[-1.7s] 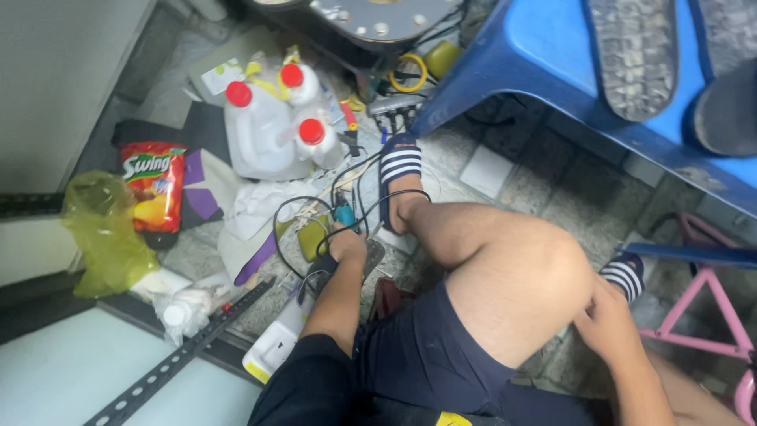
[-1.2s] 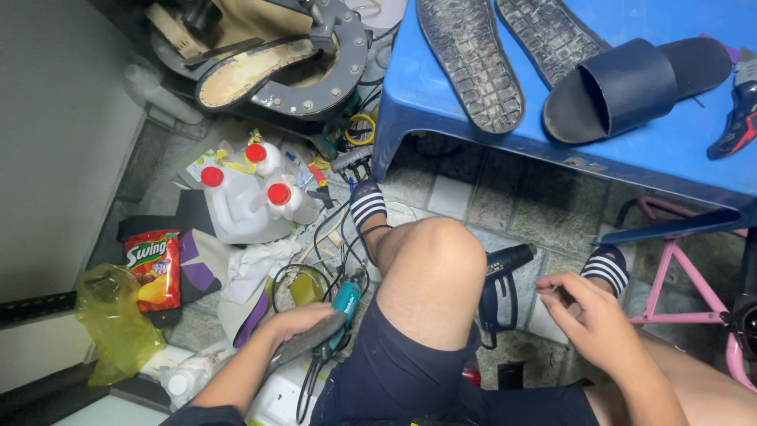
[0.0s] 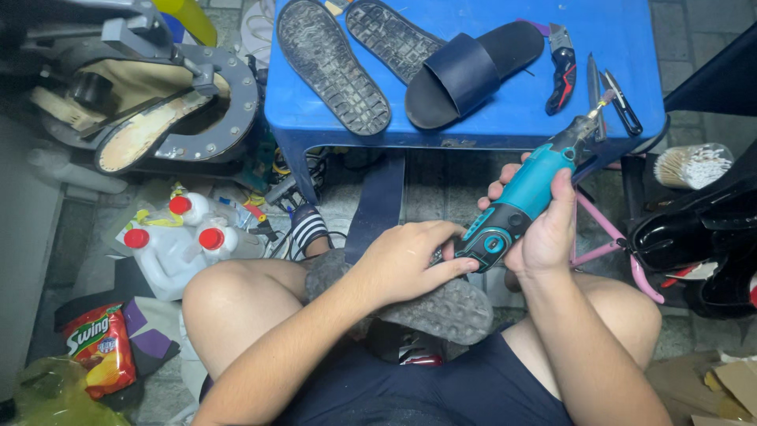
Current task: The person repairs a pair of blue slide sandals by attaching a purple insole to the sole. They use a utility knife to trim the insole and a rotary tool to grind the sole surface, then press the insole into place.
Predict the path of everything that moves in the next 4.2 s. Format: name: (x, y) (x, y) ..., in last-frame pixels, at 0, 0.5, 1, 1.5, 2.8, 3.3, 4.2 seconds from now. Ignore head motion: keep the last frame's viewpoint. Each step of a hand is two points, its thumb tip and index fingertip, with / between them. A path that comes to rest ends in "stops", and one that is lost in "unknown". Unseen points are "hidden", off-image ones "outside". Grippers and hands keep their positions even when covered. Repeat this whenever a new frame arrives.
worn slide sandal with loose navy strap: (402, 302) (339, 226) (300, 248) (298, 259) stops
teal rotary tool: (532, 189) (516, 197) (397, 276) (361, 284) (366, 284) (368, 292) (366, 298)
left hand: (471, 274)/(458, 244) (339, 173)/(325, 184) (309, 179)/(287, 189) (317, 191)/(296, 167) (321, 198)/(305, 169) (319, 197)/(303, 169) (314, 193)/(298, 166)
right hand: (571, 170)/(529, 156) (509, 197)/(518, 166) (401, 296)/(383, 246) (369, 302)/(352, 256) (368, 307)/(353, 263) (369, 309)/(355, 265) (367, 321)/(351, 277)

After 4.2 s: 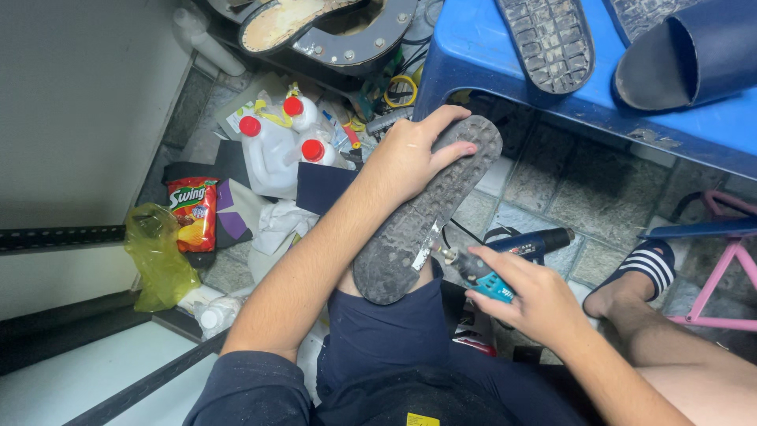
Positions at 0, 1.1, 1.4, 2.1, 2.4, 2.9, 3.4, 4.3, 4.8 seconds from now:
teal rotary tool: (488, 280) (476, 288) (473, 295) (470, 298) (489, 286) (484, 286) (479, 291) stops
left hand: (476, 150)/(468, 114) (476, 150)/(467, 116) (477, 150)/(468, 114) (474, 148)/(465, 114) (479, 164)/(467, 110) (479, 170)/(468, 109) stops
right hand: (470, 301)/(471, 250) (462, 309)/(462, 260) (462, 309)/(461, 260) (460, 310)/(460, 262) (476, 303)/(475, 254) (469, 306)/(468, 258) (468, 308)/(465, 259) stops

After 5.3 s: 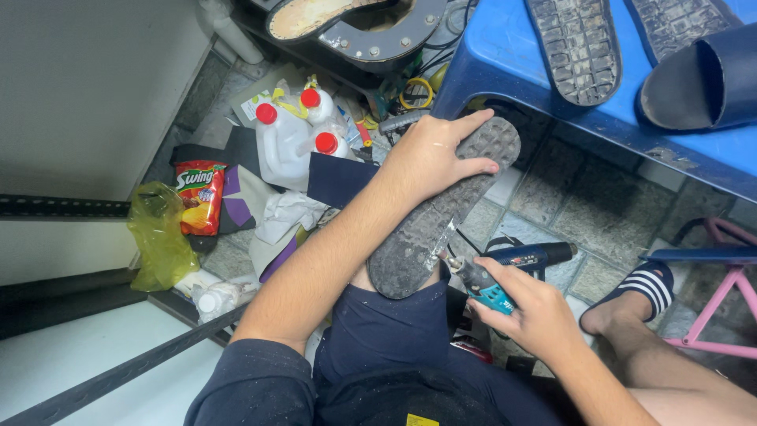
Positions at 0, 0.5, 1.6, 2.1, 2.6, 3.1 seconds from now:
teal rotary tool: (487, 290) (488, 289) (499, 271) (501, 268) (498, 275) (488, 292)
right hand: (472, 308)/(477, 261) (471, 308)/(476, 259) (482, 284)/(490, 237) (482, 284)/(490, 240) (480, 292)/(487, 247) (473, 310)/(477, 262)

